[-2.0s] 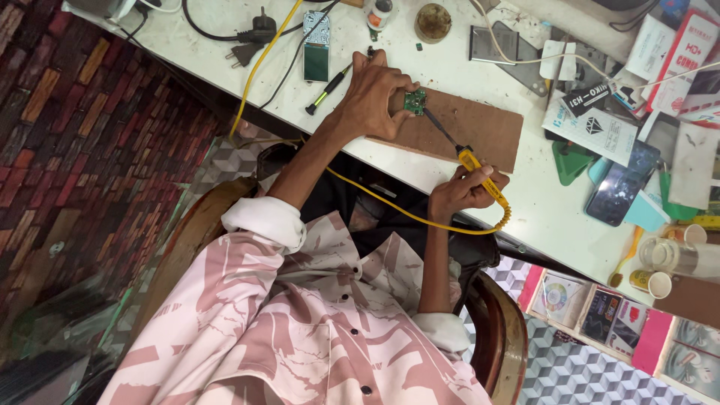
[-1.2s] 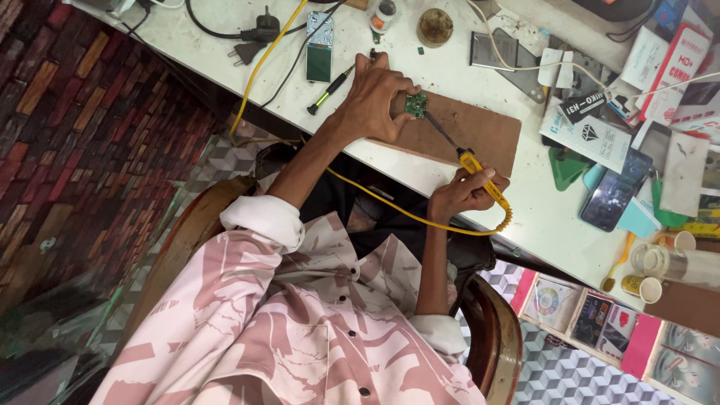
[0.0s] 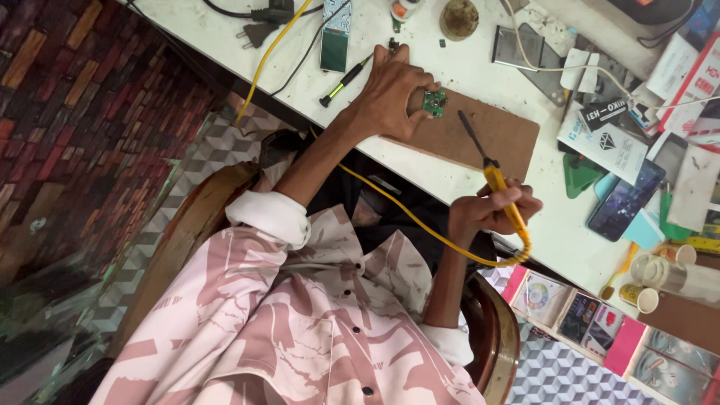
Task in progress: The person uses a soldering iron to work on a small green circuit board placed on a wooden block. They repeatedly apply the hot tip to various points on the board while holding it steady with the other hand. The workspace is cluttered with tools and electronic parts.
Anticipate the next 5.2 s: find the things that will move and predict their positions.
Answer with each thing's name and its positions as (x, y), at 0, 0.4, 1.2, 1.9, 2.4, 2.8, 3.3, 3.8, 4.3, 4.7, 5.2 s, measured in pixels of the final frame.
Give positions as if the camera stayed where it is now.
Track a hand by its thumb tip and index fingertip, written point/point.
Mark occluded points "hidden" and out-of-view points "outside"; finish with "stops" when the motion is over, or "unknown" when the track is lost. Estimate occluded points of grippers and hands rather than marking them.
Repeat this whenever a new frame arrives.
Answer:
small green circuit board: (433, 102) (434, 107) (436, 108) (440, 112) (438, 110) (443, 110) (439, 111) (447, 111) stops
yellow soldering iron: (493, 174) (520, 160) (521, 157) (515, 161) (510, 164) (498, 160) (500, 164) (496, 162) (504, 167) (500, 166) (510, 170)
left hand: (422, 119)/(430, 91) (424, 124)/(432, 111) (420, 121)/(437, 115) (421, 123)/(430, 123) (424, 131)/(451, 84) (432, 130)/(458, 76) (425, 124)/(458, 81) (432, 129)/(462, 82) (430, 127)/(461, 83) (425, 129)/(458, 79) (418, 135)/(439, 121)
right hand: (519, 190)/(509, 195) (550, 177)/(530, 173) (546, 173)/(531, 167) (542, 176)/(524, 172) (542, 178)/(523, 176) (537, 170)/(516, 170) (540, 176)/(516, 170) (536, 173)/(514, 175) (545, 182)/(524, 182) (541, 180)/(519, 179) (540, 191)/(519, 183)

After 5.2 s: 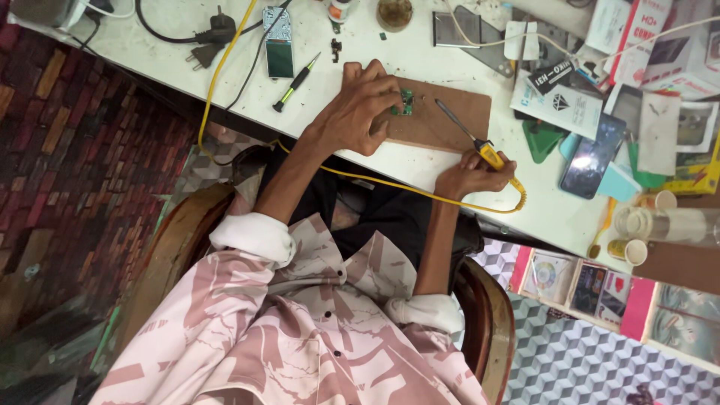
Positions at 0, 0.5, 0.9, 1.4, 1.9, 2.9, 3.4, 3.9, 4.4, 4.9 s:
left hand: (377, 130)/(393, 112) (392, 125)/(399, 104) (400, 117)/(401, 119) (393, 116)/(402, 104) (405, 139)/(401, 110) (393, 146)/(402, 103) (391, 144)/(407, 103) (407, 128)/(405, 85) (409, 155)/(407, 109) (407, 154)/(408, 105)

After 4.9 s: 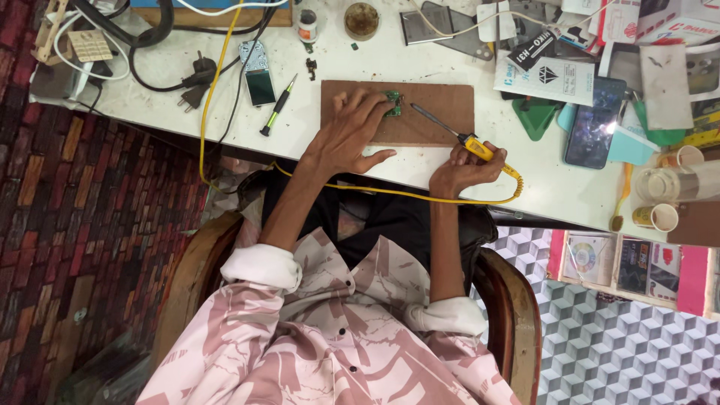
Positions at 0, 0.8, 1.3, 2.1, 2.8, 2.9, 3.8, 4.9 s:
left hand: (395, 156)/(387, 106) (384, 157)/(385, 105) (384, 156)/(387, 104) (388, 121)/(388, 89) (378, 123)/(382, 92) (370, 120)/(377, 93) (384, 123)/(388, 89) (383, 124)/(386, 91)
right hand: (506, 152)/(485, 149) (505, 150)/(485, 146) (505, 148)/(485, 144) (507, 141)/(487, 142) (510, 142)/(492, 141) (509, 143)/(491, 144) (514, 141)/(492, 140) (507, 133)/(489, 136)

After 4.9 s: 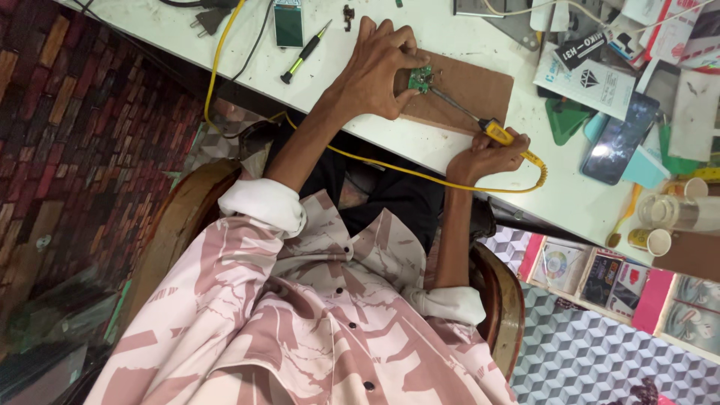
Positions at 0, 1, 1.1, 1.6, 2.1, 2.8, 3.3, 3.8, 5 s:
left hand: (411, 100)/(424, 66) (410, 99)/(421, 65) (411, 99)/(422, 64) (412, 100)/(421, 65) (413, 124)/(427, 84) (405, 131)/(420, 79) (401, 129)/(414, 94) (404, 122)/(401, 116) (421, 67)/(423, 43)

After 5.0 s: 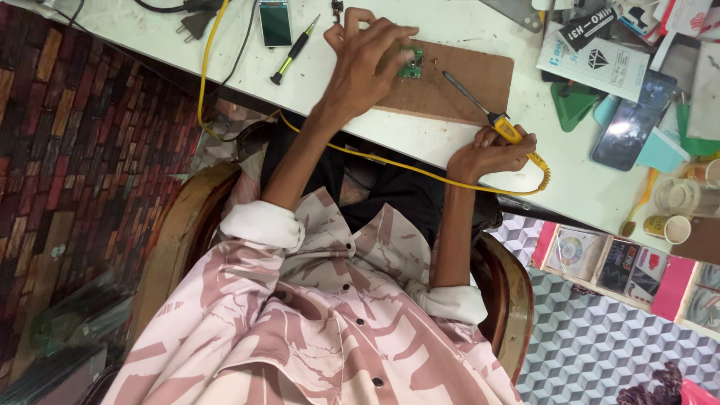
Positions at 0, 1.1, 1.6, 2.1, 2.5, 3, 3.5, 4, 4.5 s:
small green circuit board: (411, 62) (407, 72) (408, 68) (407, 70) (413, 74) (414, 72) (403, 79) (412, 85) (414, 85)
yellow soldering iron: (502, 125) (485, 121) (498, 127) stops
left hand: (414, 57)/(416, 33) (403, 93)/(408, 58) (416, 117)/(421, 91) (402, 113)/(404, 117) (421, 79)/(418, 81) (420, 84)/(416, 78) (414, 88)/(409, 79) (405, 57)/(410, 54) (407, 81)/(409, 76)

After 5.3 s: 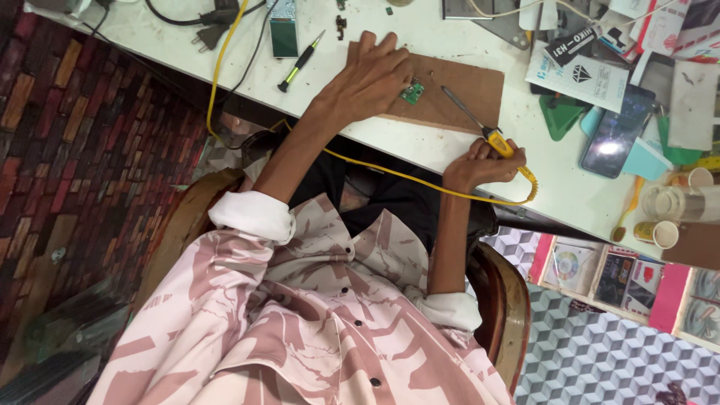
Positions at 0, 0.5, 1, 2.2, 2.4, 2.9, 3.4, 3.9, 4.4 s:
small green circuit board: (412, 91) (410, 90) (407, 88) (406, 98) (404, 94) (395, 92) (395, 95) (404, 91) (402, 87)
left hand: (407, 81)/(400, 77) (405, 104)/(405, 78) (396, 93)/(390, 89) (403, 91)/(404, 88) (408, 81)/(407, 79) (403, 100)/(399, 98) (404, 101)/(401, 97) (400, 96)/(407, 88) (407, 94)/(401, 82)

